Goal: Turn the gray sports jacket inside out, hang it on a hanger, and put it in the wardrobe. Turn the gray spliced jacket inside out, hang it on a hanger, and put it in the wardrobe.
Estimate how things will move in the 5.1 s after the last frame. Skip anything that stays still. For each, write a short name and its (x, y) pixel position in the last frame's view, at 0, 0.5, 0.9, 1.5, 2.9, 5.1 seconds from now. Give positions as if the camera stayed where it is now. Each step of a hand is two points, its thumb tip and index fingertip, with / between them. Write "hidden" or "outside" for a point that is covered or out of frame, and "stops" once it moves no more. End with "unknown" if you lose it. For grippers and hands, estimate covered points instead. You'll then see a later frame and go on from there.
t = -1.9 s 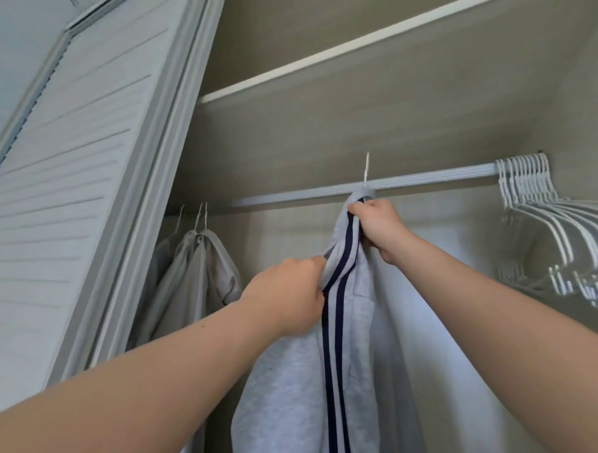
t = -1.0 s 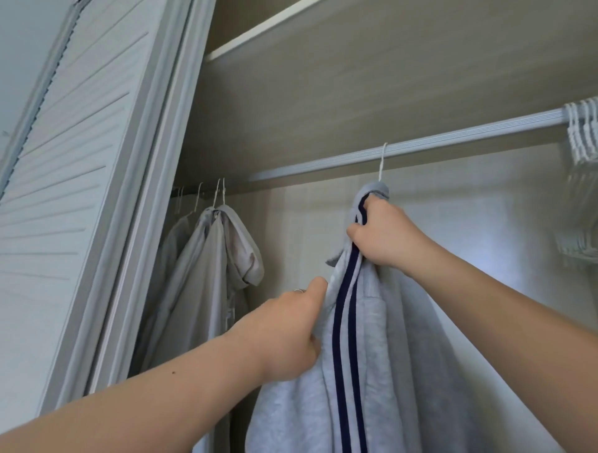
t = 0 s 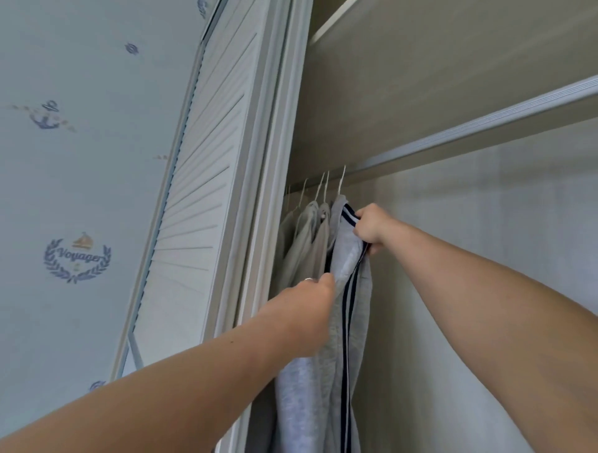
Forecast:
gray sports jacket with navy stripes: (332, 336) (329, 375) outside hidden hidden hidden
left hand: (306, 316)/(325, 294) (294, 338)/(314, 311) outside unknown
right hand: (363, 230)/(359, 228) (343, 261)/(342, 252) outside/(140, 409) unknown

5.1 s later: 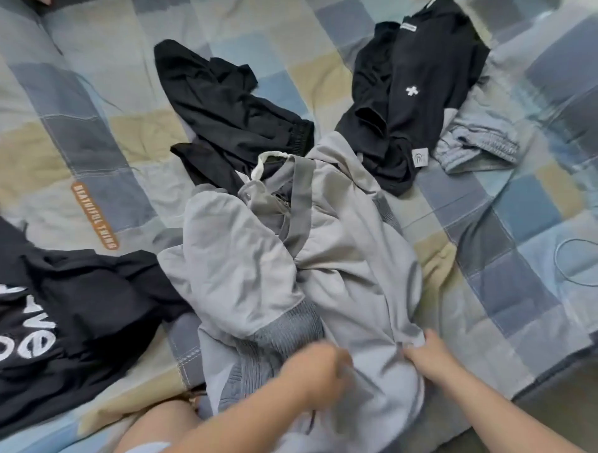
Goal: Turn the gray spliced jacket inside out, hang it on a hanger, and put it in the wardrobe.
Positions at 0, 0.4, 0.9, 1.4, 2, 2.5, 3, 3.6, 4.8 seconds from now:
gray spliced jacket with ribbed collar: (304, 280) (298, 289) (300, 325) (398, 414) hidden hidden hidden hidden hidden
left hand: (344, 369)/(349, 358) (281, 257)/(275, 235) (279, 335)/(278, 319) outside unknown
right hand: (399, 354)/(412, 344) (331, 241)/(334, 199) (332, 297)/(329, 277) (501, 431)/(506, 427) unknown

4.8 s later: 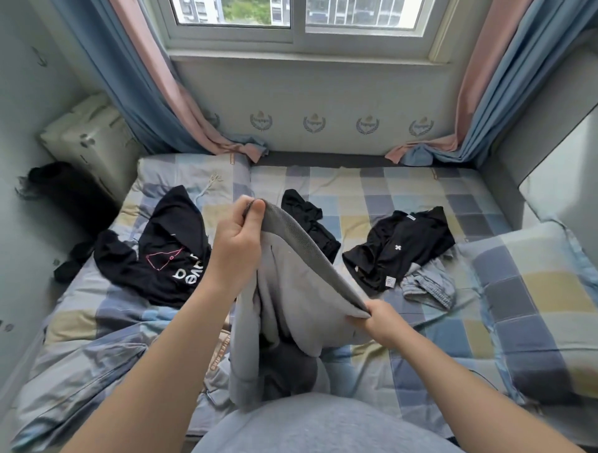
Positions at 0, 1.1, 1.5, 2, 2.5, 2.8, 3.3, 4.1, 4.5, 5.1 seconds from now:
gray spliced jacket with ribbed collar: (285, 304) (297, 322) (346, 350) (312, 322) (328, 311) (349, 326) (351, 294) (321, 293) (328, 305) (360, 313)
left hand: (259, 201)/(264, 223) (259, 233)/(264, 223) (354, 310)/(360, 297) (302, 241)/(317, 238) (297, 236)/(296, 254) (339, 260)/(331, 262) (354, 257)/(351, 270) (333, 200)/(354, 204) (328, 199)/(350, 210) (369, 247)/(358, 247)
right hand: (348, 321)/(353, 325) (366, 301)/(372, 310) (344, 280)/(342, 276) (347, 319)/(349, 300) (397, 282)/(395, 282) (409, 255)/(405, 267) (441, 183)/(434, 193) (338, 257)/(334, 256) (341, 293)/(334, 284) (425, 191)/(404, 210)

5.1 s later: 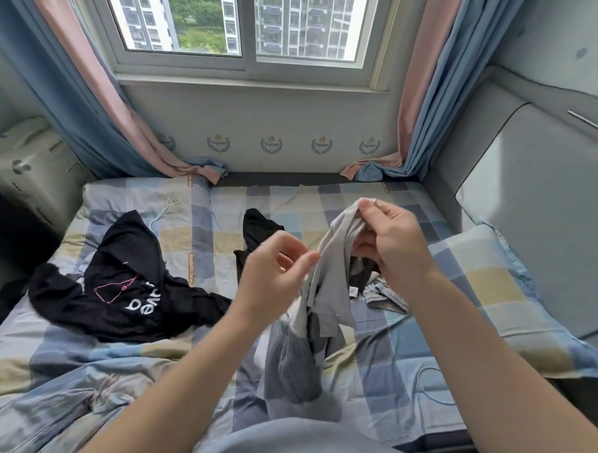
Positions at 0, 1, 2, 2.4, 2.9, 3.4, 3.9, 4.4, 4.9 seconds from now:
gray spliced jacket with ribbed collar: (313, 318) (263, 338) (296, 334) (266, 315) (264, 336) (319, 346) (335, 346) (271, 359) (226, 439)
left hand: (316, 254)/(307, 255) (286, 245)/(297, 246) (232, 284)/(250, 279) (236, 262)/(258, 245) (234, 266)/(249, 247) (303, 315)/(289, 294) (275, 299)/(274, 303) (241, 286)/(238, 302) (212, 386)/(186, 398)
right hand: (361, 200)/(345, 218) (317, 274)/(331, 221) (350, 280)/(349, 270) (318, 311)/(319, 302) (316, 311)/(313, 310) (337, 261)/(337, 270) (357, 247)/(360, 260) (329, 308)/(338, 318) outside

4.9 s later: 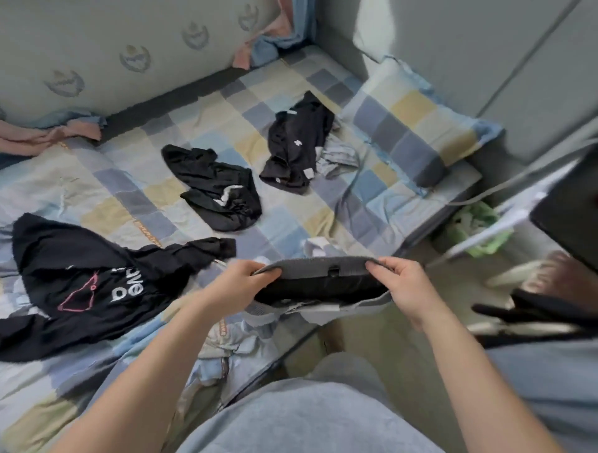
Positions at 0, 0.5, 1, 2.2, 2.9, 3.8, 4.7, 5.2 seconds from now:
gray spliced jacket with ribbed collar: (313, 290) (462, 416) outside hidden hidden hidden hidden hidden
left hand: (277, 268)/(261, 290) (447, 354)/(421, 372) outside unknown
right hand: (365, 265)/(359, 274) (589, 435)/(550, 417) outside unknown

